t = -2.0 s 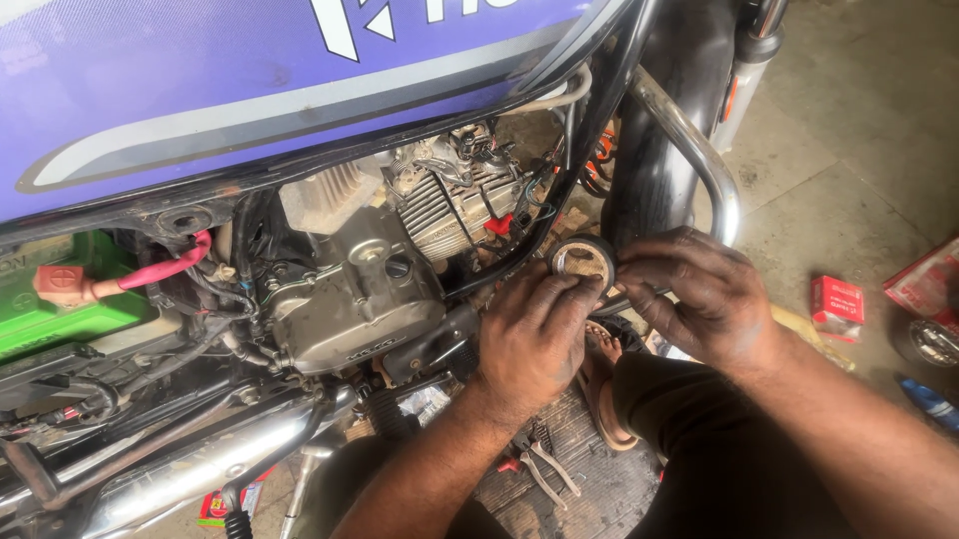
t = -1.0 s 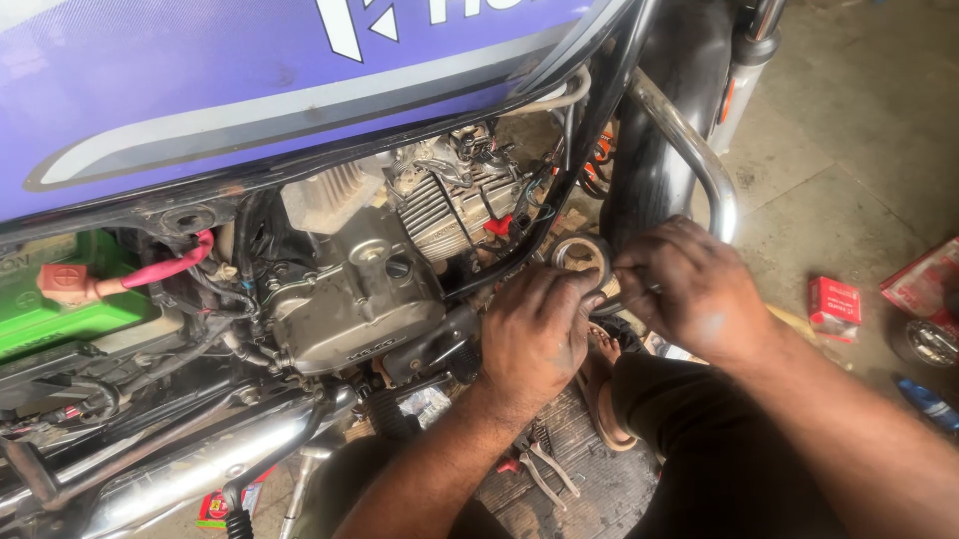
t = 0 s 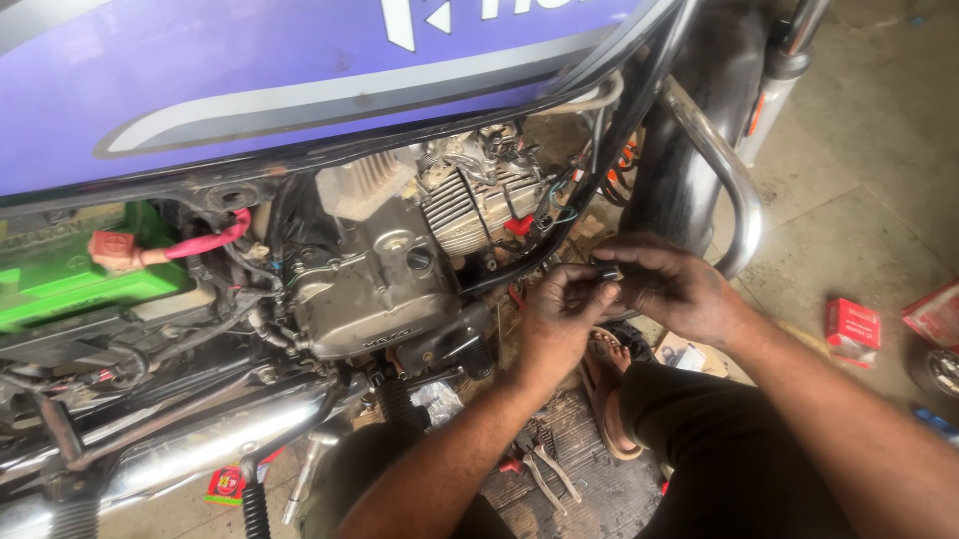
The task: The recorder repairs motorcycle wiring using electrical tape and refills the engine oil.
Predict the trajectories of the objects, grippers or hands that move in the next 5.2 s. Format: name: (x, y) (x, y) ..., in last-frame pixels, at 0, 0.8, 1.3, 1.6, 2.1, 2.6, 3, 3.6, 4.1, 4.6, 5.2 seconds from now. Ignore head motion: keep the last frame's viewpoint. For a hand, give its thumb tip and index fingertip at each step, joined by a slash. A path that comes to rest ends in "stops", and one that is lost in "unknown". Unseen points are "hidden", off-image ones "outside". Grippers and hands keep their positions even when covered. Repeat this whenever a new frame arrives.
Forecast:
black electrical tape roll: (607, 280) (597, 257) (591, 245) (586, 244) (615, 235) (613, 222) (611, 213) (596, 210) (598, 205) (599, 205) (591, 202)
wire bundle with connector: (563, 192) (568, 216) (567, 212) (564, 206) (591, 201) (592, 193) (580, 186) (572, 184) stops
left hand: (611, 287)/(607, 277) (552, 231)/(549, 212) (549, 206)/(553, 208) (552, 196)/(545, 176) (580, 220)/(584, 180) (577, 205)/(583, 195) (568, 199)/(572, 185) (560, 196)/(559, 179) (564, 198)/(563, 186) (565, 201)/(567, 185) (561, 192)/(566, 178)
right hand: (618, 299)/(600, 251) (576, 238)/(578, 189) (578, 207)/(572, 216) (575, 206)/(566, 214) (600, 193)/(596, 205) (600, 206)/(601, 199) (593, 231)/(590, 199) (589, 223)/(614, 190) (589, 219)/(601, 203) (586, 218)/(598, 203) (582, 222)/(596, 204)

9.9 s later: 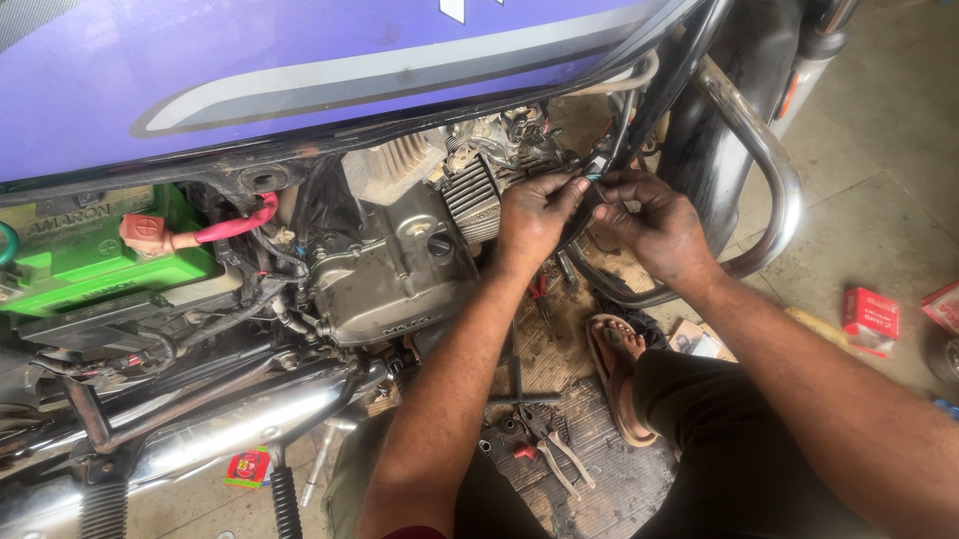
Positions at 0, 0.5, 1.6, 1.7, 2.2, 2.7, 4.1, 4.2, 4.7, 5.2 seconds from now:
black electrical tape roll: (599, 195) hidden (544, 166) (551, 169) (575, 176) (583, 189) (569, 155) (568, 162) (572, 175) (577, 193)
wire bundle with connector: (590, 174) (579, 176) (575, 175) hidden hidden hidden (582, 192) hidden hidden hidden
left hand: (583, 187)/(585, 184) (569, 182)/(572, 179) (567, 196)/(563, 187) (571, 210)/(567, 198) (576, 205)/(567, 206) (565, 187)/(567, 173) (576, 199)/(576, 194) (583, 204)/(583, 198) (556, 201)/(565, 182) (561, 185)/(565, 173)
right hand: (599, 215)/(606, 204) (590, 212)/(596, 211) (590, 197)/(590, 157) (580, 171)/(567, 160) (594, 178)/(579, 186) (600, 199)/(602, 233) (592, 183)/(591, 151) (585, 172)/(576, 181) (585, 188)/(575, 204) (598, 206)/(587, 197)

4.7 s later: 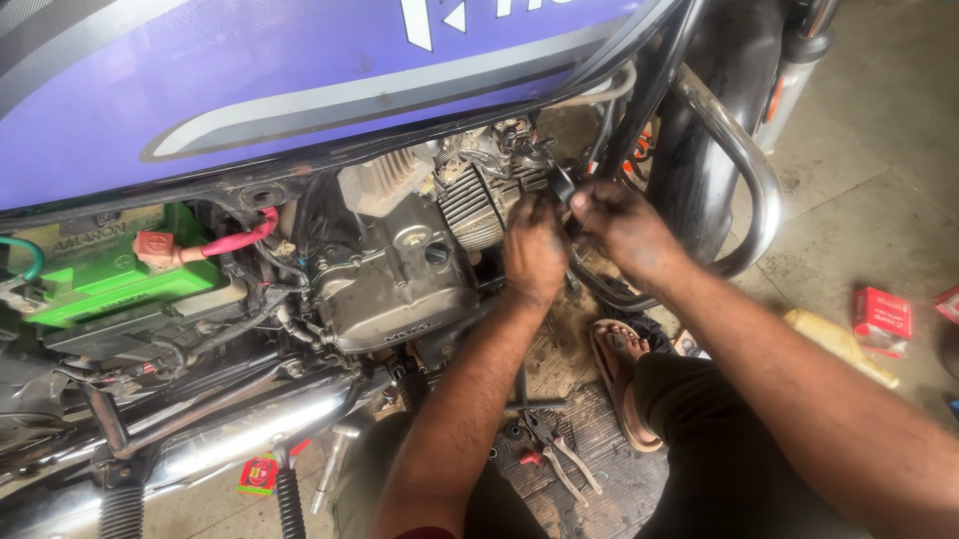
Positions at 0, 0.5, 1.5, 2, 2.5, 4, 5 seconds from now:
black electrical tape roll: (563, 186) (570, 202) (551, 203) (547, 193) (544, 184) (526, 186) (570, 213)
wire bundle with connector: hidden hidden (570, 185) (570, 192) (566, 195) (554, 208) (556, 195)
left hand: (551, 211)/(559, 192) (555, 196)/(558, 183) (570, 206)/(560, 192) (561, 204)/(560, 190) (562, 213)/(557, 200) (527, 196)/(535, 186) (549, 206)/(552, 194)
right hand: (576, 198)/(568, 213) (590, 215)/(580, 206) (574, 218)/(577, 219) (566, 209)/(569, 204) (573, 202)/(569, 188) (567, 186)/(563, 195) (563, 233)/(563, 195)

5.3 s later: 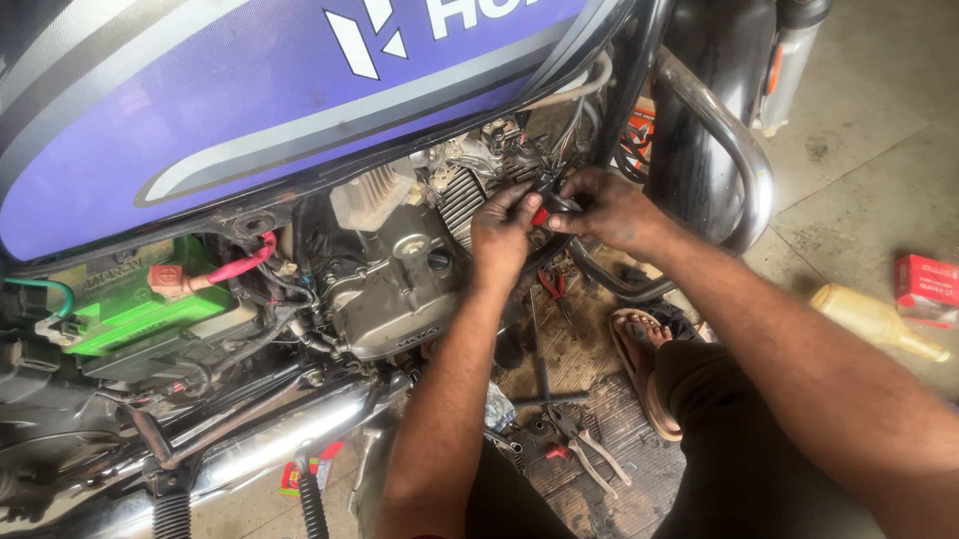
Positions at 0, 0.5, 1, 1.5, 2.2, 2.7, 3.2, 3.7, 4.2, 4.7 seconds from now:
black electrical tape roll: (562, 204) (545, 185) (523, 181) (517, 183) (569, 220) (566, 206) (545, 197) (525, 188) (507, 191) (572, 224)
left hand: (536, 198)/(539, 186) (533, 201)/(508, 167) (535, 205)/(501, 170) (534, 188)/(531, 181) (593, 244)/(557, 200) (549, 215)/(541, 190) (541, 210)/(537, 190) (537, 204)/(520, 187) (522, 199)/(520, 194) (542, 215)/(549, 217)
right hand: (552, 227)/(564, 205) (553, 205)/(550, 183) (555, 194)/(548, 176) (546, 191)/(543, 192) (549, 179)/(555, 190) (556, 229)/(540, 184) (552, 207)/(566, 179) (553, 197)/(546, 189) (542, 189)/(553, 196) (554, 196)/(577, 197)

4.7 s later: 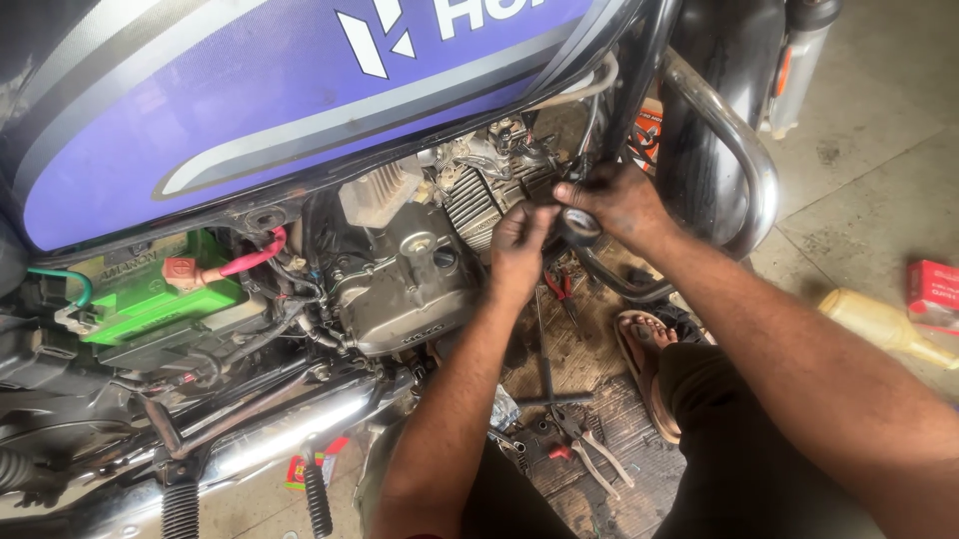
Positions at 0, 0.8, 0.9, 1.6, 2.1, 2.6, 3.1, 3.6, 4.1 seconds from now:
left hand: (548, 215)/(555, 218) (555, 197)/(564, 213) (560, 201)/(568, 208) (572, 217)/(558, 192) (576, 198)/(552, 182) (588, 205)/(569, 165) (586, 214)/(527, 161) (562, 264)/(552, 232) (539, 342)/(536, 325)
right hand: (560, 196)/(583, 197) (558, 227)/(610, 156) (564, 254)/(601, 176) (571, 201)/(567, 174) (562, 187)/(578, 193) (596, 190)/(593, 166) (609, 193)/(617, 173) (614, 286)/(595, 237) (640, 377)/(620, 355)

